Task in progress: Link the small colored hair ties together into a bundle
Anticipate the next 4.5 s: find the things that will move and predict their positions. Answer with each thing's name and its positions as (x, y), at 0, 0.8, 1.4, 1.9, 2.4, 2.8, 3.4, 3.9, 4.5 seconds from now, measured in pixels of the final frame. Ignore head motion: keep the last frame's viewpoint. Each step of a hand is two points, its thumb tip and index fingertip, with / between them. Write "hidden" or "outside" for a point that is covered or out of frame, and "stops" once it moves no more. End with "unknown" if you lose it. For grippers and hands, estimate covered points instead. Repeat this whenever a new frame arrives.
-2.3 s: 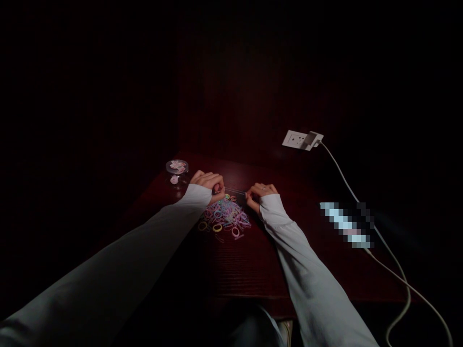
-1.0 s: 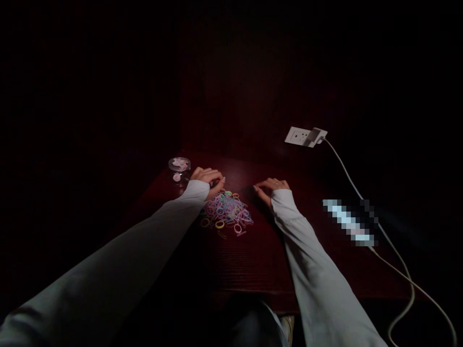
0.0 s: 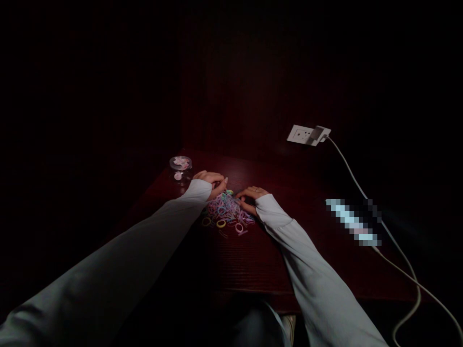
small pink hair tie: hidden hidden hidden hidden hidden hidden (231, 204) (236, 191) (235, 191)
left hand: (225, 179)/(215, 190) (226, 180)/(215, 189) (226, 181)/(215, 190) (226, 181)/(216, 190) (226, 181)/(216, 190) (227, 181)/(216, 190) (228, 183)/(218, 192) (233, 190)/(223, 197) (234, 189)/(222, 196)
right hand: (237, 201)/(234, 199) (227, 217)/(226, 214) (229, 211)/(227, 211) (225, 220)/(224, 215) (224, 211)/(225, 211) (224, 219)/(224, 214) (227, 207)/(228, 207) (236, 192)/(237, 196) (234, 193)/(234, 197)

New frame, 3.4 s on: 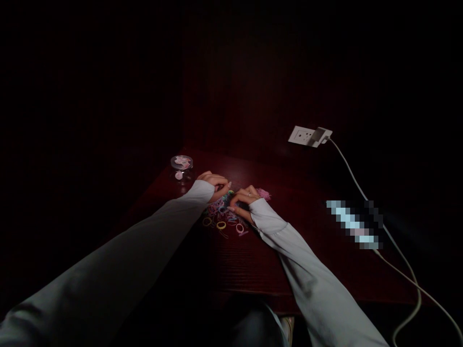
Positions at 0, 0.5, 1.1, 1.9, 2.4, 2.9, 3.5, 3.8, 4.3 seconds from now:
small pink hair tie: (231, 204) (236, 192) (235, 191) (236, 191) (237, 190) (239, 186) (237, 191) stops
right hand: (227, 207)/(229, 208) (237, 192)/(238, 197) (235, 194)/(235, 198) (236, 191)/(236, 197) (237, 191)/(237, 198) (249, 188)/(251, 195) (237, 193)/(241, 200) (238, 191)/(239, 197) (236, 195)/(238, 198)

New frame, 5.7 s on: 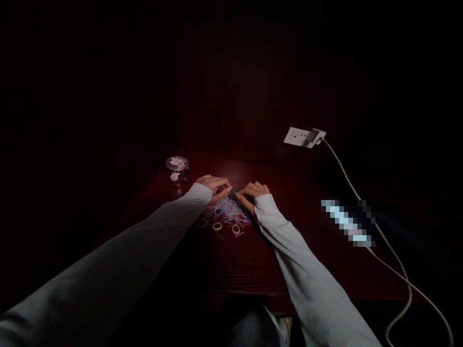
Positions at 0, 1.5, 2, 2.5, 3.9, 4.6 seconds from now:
small pink hair tie: (234, 192) (260, 187) hidden hidden hidden hidden
left hand: (228, 188)/(225, 191) (227, 186)/(226, 187) (221, 177)/(222, 179) (223, 177)/(218, 184) (225, 180)/(217, 191) (227, 180)/(217, 192)
right hand: (234, 193)/(234, 197) (260, 185)/(261, 188) (264, 189)/(267, 191) (239, 204)/(241, 205) (236, 196)/(234, 196) (230, 204)/(234, 206)

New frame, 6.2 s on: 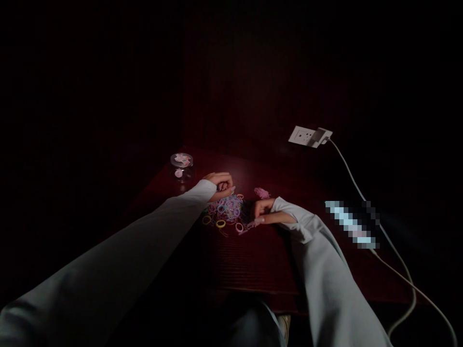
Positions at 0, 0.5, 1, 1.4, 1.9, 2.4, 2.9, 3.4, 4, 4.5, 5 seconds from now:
small pink hair ties: (252, 224) (243, 216) (251, 183) (241, 182) (237, 178) (233, 182) (239, 182) (242, 180) (245, 179) (236, 184) (235, 184)
left hand: (233, 188)/(226, 192) (233, 181)/(226, 192) (232, 176)/(226, 188) (217, 159)/(222, 174) (218, 155)/(227, 169) (224, 164)/(227, 179) (230, 164)/(234, 176) (232, 174)/(233, 178) (232, 179)/(229, 186) (233, 183)/(231, 189) (231, 182)/(226, 187)
right hand: (254, 220)/(257, 220) (242, 216)/(244, 216) (256, 182)/(257, 186) (240, 182)/(242, 186) (234, 178)/(236, 183) (234, 183)/(236, 185) (238, 181)/(241, 183) (241, 177)/(243, 181) (242, 174)/(238, 186) (235, 180)/(234, 189) (238, 181)/(239, 191)

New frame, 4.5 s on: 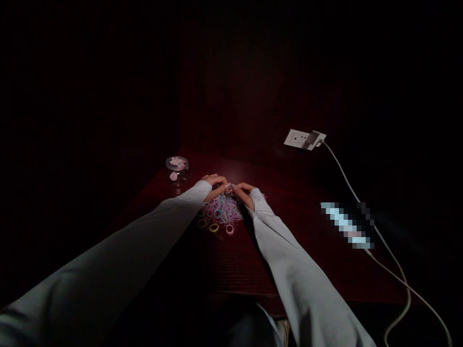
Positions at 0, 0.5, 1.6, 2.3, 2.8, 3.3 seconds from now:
small pink hair ties: (231, 187) (230, 187) (240, 212) (236, 216) (236, 219) (231, 224)
left hand: (228, 185)/(226, 192) (226, 185)/(222, 190) (230, 217)/(229, 222) (226, 215)/(217, 226) unknown
right hand: (230, 183)/(230, 192) (233, 184)/(234, 194) (247, 208)/(244, 214) (251, 211)/(243, 223) (237, 216)/(234, 226) (234, 217)/(231, 223)

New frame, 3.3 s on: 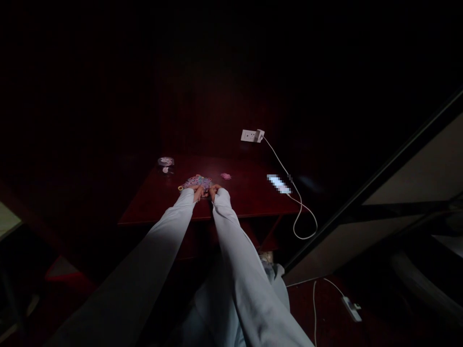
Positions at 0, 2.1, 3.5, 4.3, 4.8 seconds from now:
small pink hair ties: (207, 190) (204, 179) (208, 169) stops
left hand: (202, 185)/(202, 194) (192, 175)/(193, 176) (205, 168)/(205, 172) stops
right hand: (208, 186)/(207, 191) (212, 177)/(212, 187) (207, 167)/(208, 173) stops

